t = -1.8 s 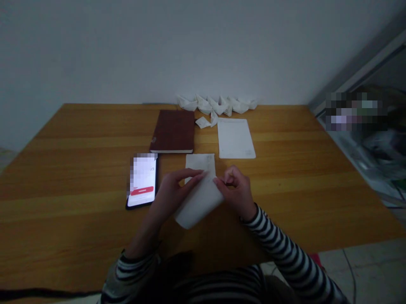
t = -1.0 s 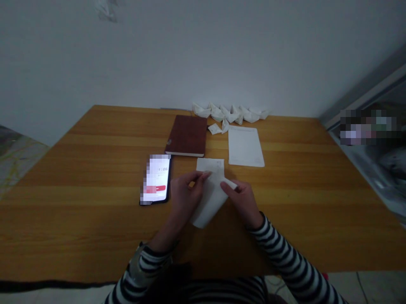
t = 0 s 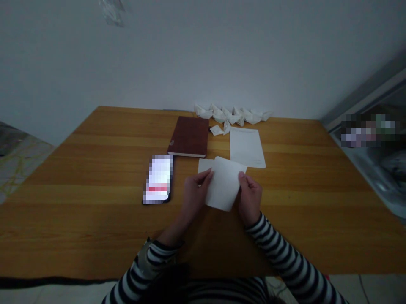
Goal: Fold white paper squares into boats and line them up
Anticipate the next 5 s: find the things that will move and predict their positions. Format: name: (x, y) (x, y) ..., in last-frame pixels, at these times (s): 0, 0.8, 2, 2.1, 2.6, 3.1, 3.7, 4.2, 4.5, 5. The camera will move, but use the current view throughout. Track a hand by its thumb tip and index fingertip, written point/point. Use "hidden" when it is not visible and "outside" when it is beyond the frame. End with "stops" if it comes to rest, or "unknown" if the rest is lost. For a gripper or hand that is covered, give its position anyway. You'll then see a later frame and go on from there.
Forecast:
white paper sheet: (225, 183) (232, 177) (204, 178) (210, 183) (221, 178) (218, 176) (217, 172) (218, 174) (202, 159) (219, 166)
left hand: (214, 173)/(214, 169) (219, 177)/(220, 182) (185, 160)/(185, 166) (195, 164)/(194, 169) (214, 177)/(218, 177) (208, 177)/(217, 178) (202, 173)/(210, 174) (203, 174)/(212, 175) (184, 164)/(190, 163) (222, 182)/(228, 173)
right hand: (242, 174)/(234, 179) (248, 172)/(238, 180) (240, 170)/(228, 167) (234, 173)/(226, 166) (231, 181)/(226, 178) (225, 177)/(220, 179) (230, 174)/(225, 168) (229, 174)/(224, 175) (256, 161)/(250, 157) (230, 170)/(226, 182)

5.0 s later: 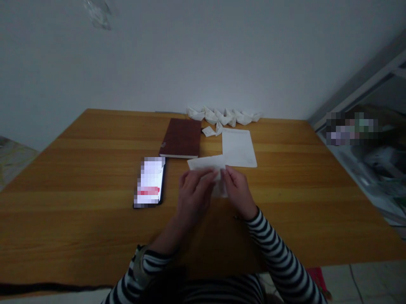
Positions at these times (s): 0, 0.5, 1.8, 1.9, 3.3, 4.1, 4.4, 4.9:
white paper sheet: (210, 167) (212, 190) (203, 179) (203, 181) (199, 179) (215, 180) (213, 193) (226, 217)
left hand: (213, 182)/(218, 173) (204, 175)/(207, 177) (197, 175)/(202, 175) (196, 174)/(200, 175) (175, 162)/(177, 162) (209, 175)/(208, 164) (210, 176)/(210, 178) (214, 184)/(212, 191)
right hand: (221, 171)/(218, 182) (213, 177)/(209, 177) (205, 177)/(201, 176) (205, 178)/(202, 178) (227, 174)/(224, 174) (223, 179)/(217, 178) (219, 176)/(216, 177) (204, 189)/(199, 194)

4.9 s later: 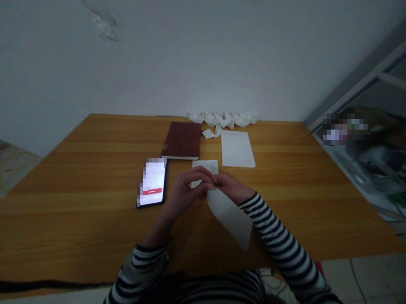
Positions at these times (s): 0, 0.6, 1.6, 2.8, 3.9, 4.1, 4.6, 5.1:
white paper sheet: (227, 214) (207, 177) (210, 184) (202, 181) (221, 179) (222, 175) (220, 178) (223, 186)
left hand: (215, 183)/(213, 189) (202, 172)/(206, 174) (203, 170)/(208, 168) (180, 164)/(179, 166) (226, 199)/(223, 162) (226, 191)/(217, 157) (227, 197)/(215, 157) (216, 178)/(221, 169)
right hand: (205, 187)/(200, 193) (210, 172)/(207, 173) (220, 170)/(217, 174) (225, 173)/(224, 173) (226, 177)/(217, 174) (224, 184)/(216, 177) (224, 190)/(218, 187) (235, 171)/(232, 176)

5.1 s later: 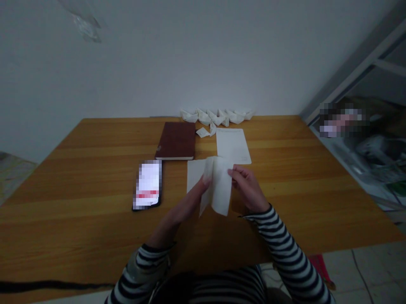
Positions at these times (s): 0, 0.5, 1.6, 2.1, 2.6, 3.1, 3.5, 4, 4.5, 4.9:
white paper sheet: (217, 185) (232, 191) (228, 191) (229, 192) (229, 191) (228, 193) (223, 195) stops
white paper square: hidden hidden hidden hidden hidden hidden (241, 196) (243, 199) (254, 206) (272, 195)
left hand: (209, 178)/(215, 168) (224, 186)/(229, 176) (222, 185)/(225, 171) (221, 185)/(225, 171) (221, 185)/(225, 171) stops
right hand: (228, 170)/(225, 174) (249, 179)/(250, 164) (247, 188)/(243, 176) (250, 187)/(247, 174) (246, 184)/(243, 179) (245, 191)/(245, 184) (247, 197)/(248, 188) (247, 203)/(249, 189) (258, 215)/(263, 195) (282, 202)/(289, 184)

